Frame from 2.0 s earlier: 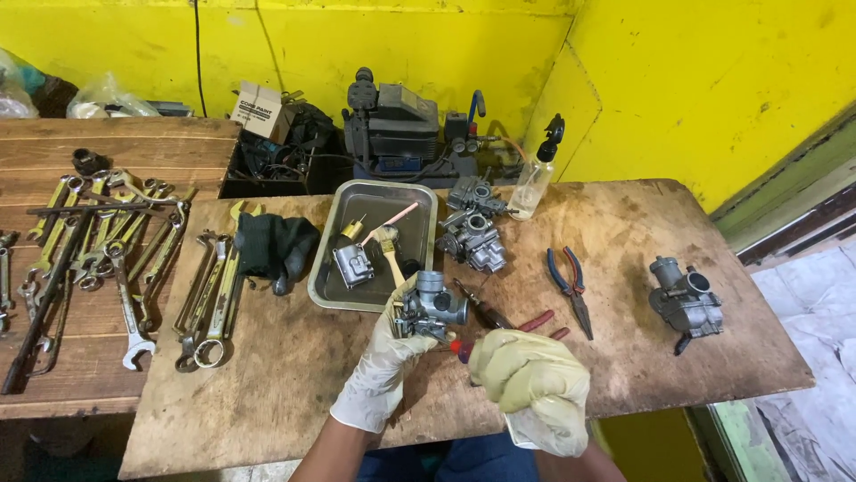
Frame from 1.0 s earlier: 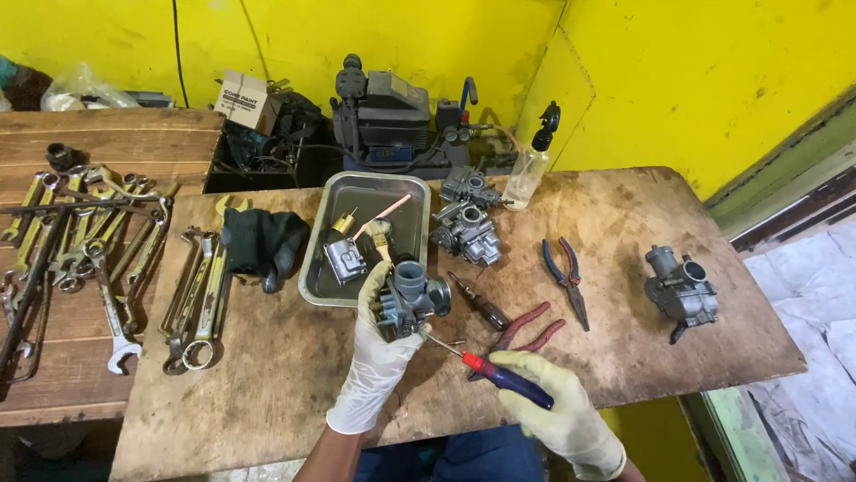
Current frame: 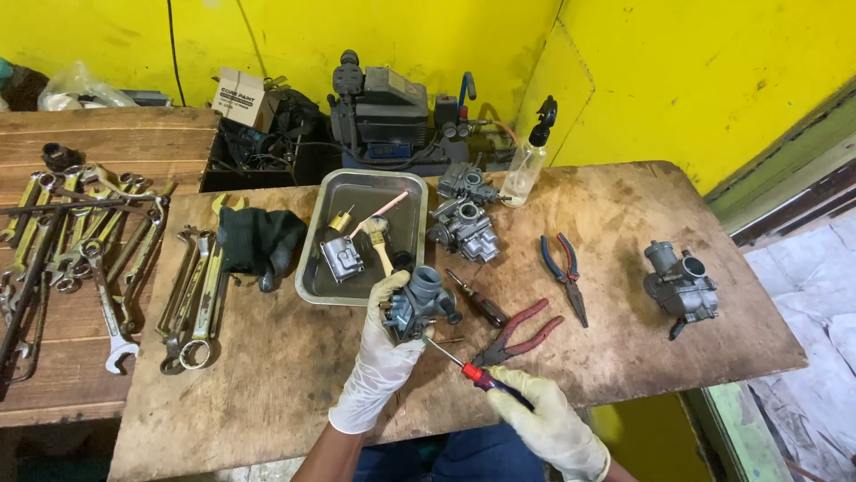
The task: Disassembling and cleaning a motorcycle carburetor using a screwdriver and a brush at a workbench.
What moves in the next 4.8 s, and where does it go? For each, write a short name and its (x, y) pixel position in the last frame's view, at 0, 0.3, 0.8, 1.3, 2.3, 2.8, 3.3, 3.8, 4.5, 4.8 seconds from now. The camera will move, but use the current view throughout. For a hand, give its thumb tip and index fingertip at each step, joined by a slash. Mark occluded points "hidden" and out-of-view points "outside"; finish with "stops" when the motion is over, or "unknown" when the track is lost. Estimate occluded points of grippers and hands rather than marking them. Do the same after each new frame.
grey carburetor body: (420, 304) (417, 304) (411, 302) (404, 296) (401, 297) (404, 296) (399, 296) stops
blue and red screwdriver: (481, 378) (481, 377) (471, 366) (480, 366) (447, 354) (452, 350) (448, 359) (451, 356) (439, 355) (436, 354)
left hand: (434, 330)/(402, 279) (431, 326)/(396, 280) (431, 328)/(393, 276) (425, 324)/(380, 272) (420, 328)/(384, 271) (417, 335)/(387, 271) (415, 325)/(386, 270) (410, 334)/(385, 269) (408, 330)/(386, 269) (407, 325)/(378, 270)
right hand: (493, 393)/(481, 377) (489, 392)/(480, 364) (488, 375)/(482, 352) (496, 384)/(521, 361) (491, 391)/(498, 382) (489, 399)/(508, 368) (496, 399)/(497, 382) (491, 392)/(493, 381) (471, 399)/(485, 372) (472, 389)/(473, 386)

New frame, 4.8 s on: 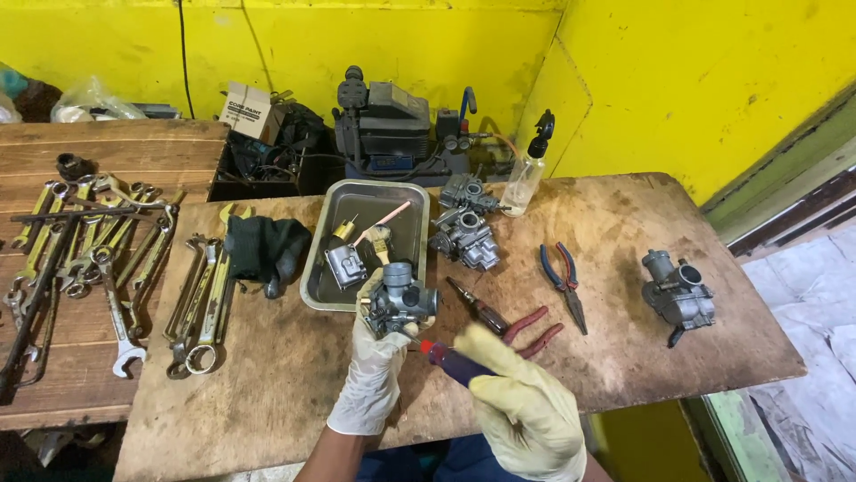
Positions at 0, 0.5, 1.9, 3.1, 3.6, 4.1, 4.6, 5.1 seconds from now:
right hand: (475, 389)/(476, 385) (460, 413)/(477, 383) (476, 403)/(481, 388) (478, 394)/(488, 382) (495, 386)/(486, 378) (475, 372)/(490, 349) (455, 392)/(512, 379) (487, 373)/(500, 353)

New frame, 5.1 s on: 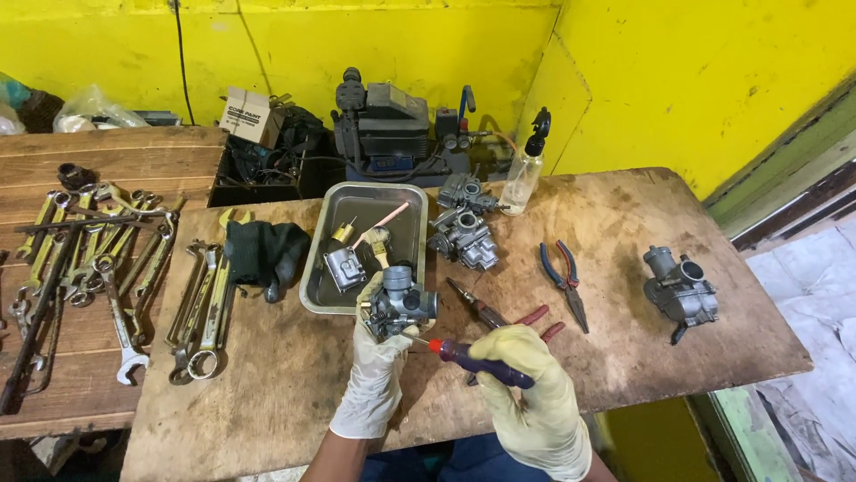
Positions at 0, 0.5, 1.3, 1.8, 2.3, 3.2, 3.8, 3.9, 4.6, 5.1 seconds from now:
blue and red screwdriver: (449, 351) (452, 354) (444, 348) (449, 349) (528, 397) (441, 347) (444, 353) stops
left hand: (408, 333)/(381, 279) (411, 336)/(380, 282) (410, 335)/(384, 279) (417, 332)/(388, 277) (424, 329)/(389, 278) (431, 330)/(383, 278) (371, 279)/(382, 263) (412, 315)/(375, 270) (431, 332)/(368, 273) (434, 333)/(369, 274)
right hand: (484, 374)/(496, 355) (486, 378)/(503, 342) (485, 375)/(481, 344) (480, 373)/(477, 357) (482, 374)/(480, 375) (421, 335)/(423, 334) (419, 344)/(424, 337) stops

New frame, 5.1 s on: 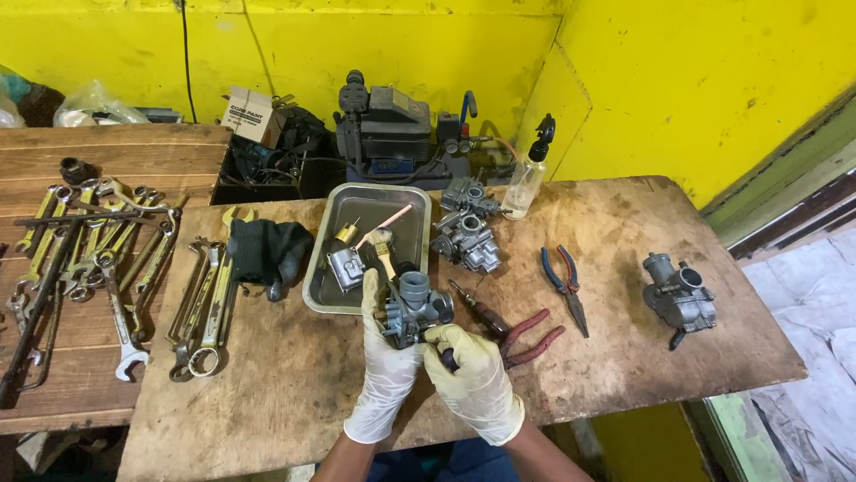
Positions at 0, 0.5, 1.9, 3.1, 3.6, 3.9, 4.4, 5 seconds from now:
grey carburetor body: (415, 309) (411, 310) (396, 305) (362, 289) (349, 288) (346, 289) (338, 289) (395, 315)
blue and red screwdriver: (448, 359) (446, 359) (470, 358) (459, 291) (484, 363) (469, 353) (443, 273) (456, 330)
small brass adjustment screw: hidden hidden (432, 335) (421, 288) hidden hidden hidden hidden
left hand: (438, 335)/(375, 275) (431, 328)/(370, 275) (427, 324)/(361, 273) (399, 318)/(353, 280) (384, 311)/(325, 275) (379, 311)/(323, 276) (371, 310)/(326, 280) (379, 311)/(355, 275)
right hand: (424, 348)/(427, 336) (419, 346)/(425, 334) (441, 341)/(440, 334) (432, 286)/(433, 308) (419, 291)/(418, 302) (388, 282)/(399, 305) (410, 275)/(404, 274) (417, 333)/(416, 287)

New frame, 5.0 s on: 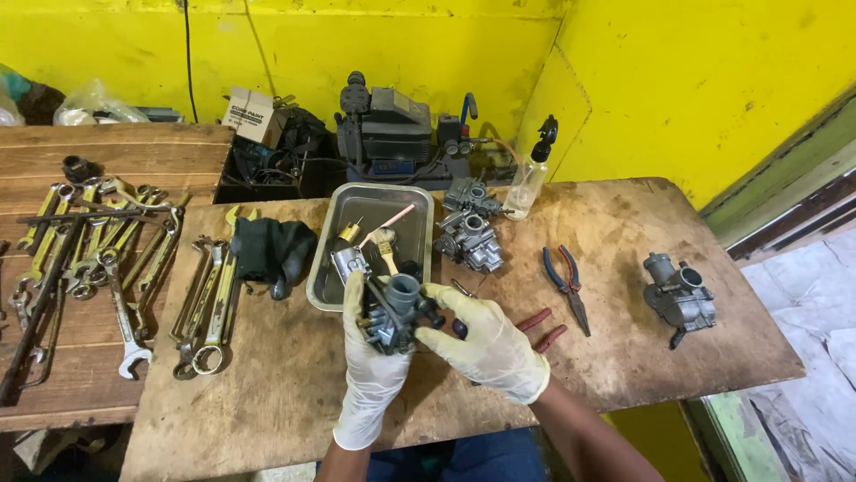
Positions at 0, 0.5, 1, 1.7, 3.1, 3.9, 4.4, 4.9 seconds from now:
grey carburetor body: (397, 313) (418, 320) (424, 321) (426, 320) (388, 223) (488, 305) (482, 297) (476, 305)
blue and red screwdriver: (459, 328) (472, 332) (475, 333) (476, 329) (421, 201) (539, 289) (526, 343) (521, 349)
left hand: (381, 310)/(357, 274) (432, 329)/(352, 292) (432, 333)/(366, 295) (432, 332)/(363, 291) (341, 231)/(380, 218) (327, 202)/(346, 193) (443, 292)/(419, 219) (489, 346)/(472, 259)
right hand: (421, 331)/(419, 286) (449, 328)/(432, 293) (443, 330)/(431, 300) (448, 326)/(437, 299) (397, 208)/(395, 191) (499, 285)/(501, 267) (502, 278)/(502, 268) (491, 281)/(491, 273)

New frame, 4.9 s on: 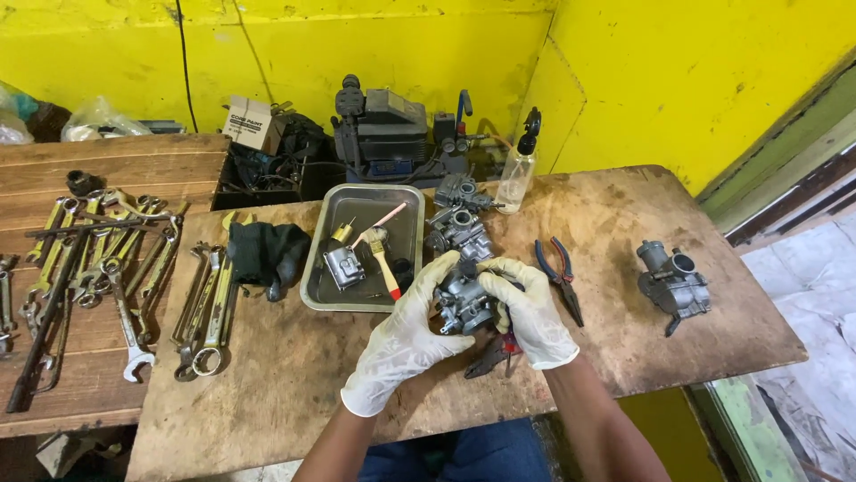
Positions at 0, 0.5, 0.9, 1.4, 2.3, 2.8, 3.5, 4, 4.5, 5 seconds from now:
grey carburetor body: (464, 299) (429, 309) (343, 312) (288, 307) (274, 307) (283, 311) (292, 306) (289, 308) stops
blue and red screwdriver: (508, 340) (494, 348) (467, 290) (458, 301) (442, 323) (442, 323) (442, 323) (442, 323) (442, 323) hidden
silver float bowl: (344, 268) (344, 268) (344, 268) (344, 268) (333, 256) (351, 255) (362, 258) (353, 254) (340, 268) (358, 276)
left hand: (474, 338)/(457, 253) (451, 335)/(419, 281) (356, 325)/(328, 297) (296, 313)/(266, 297) (282, 313)/(257, 297) (290, 314)/(262, 301) (299, 310)/(275, 295) (296, 313)/(271, 298) (293, 311)/(267, 300) (281, 310)/(266, 298)
right hand: (479, 275)/(480, 266) (451, 293)/(446, 279) (467, 303)/(448, 280) (432, 304)/(432, 288) (337, 259)/(333, 249) (355, 231)/(342, 249) (363, 226)/(343, 252) (347, 257)/(349, 249) (348, 294)/(342, 248) (358, 291)/(353, 255)

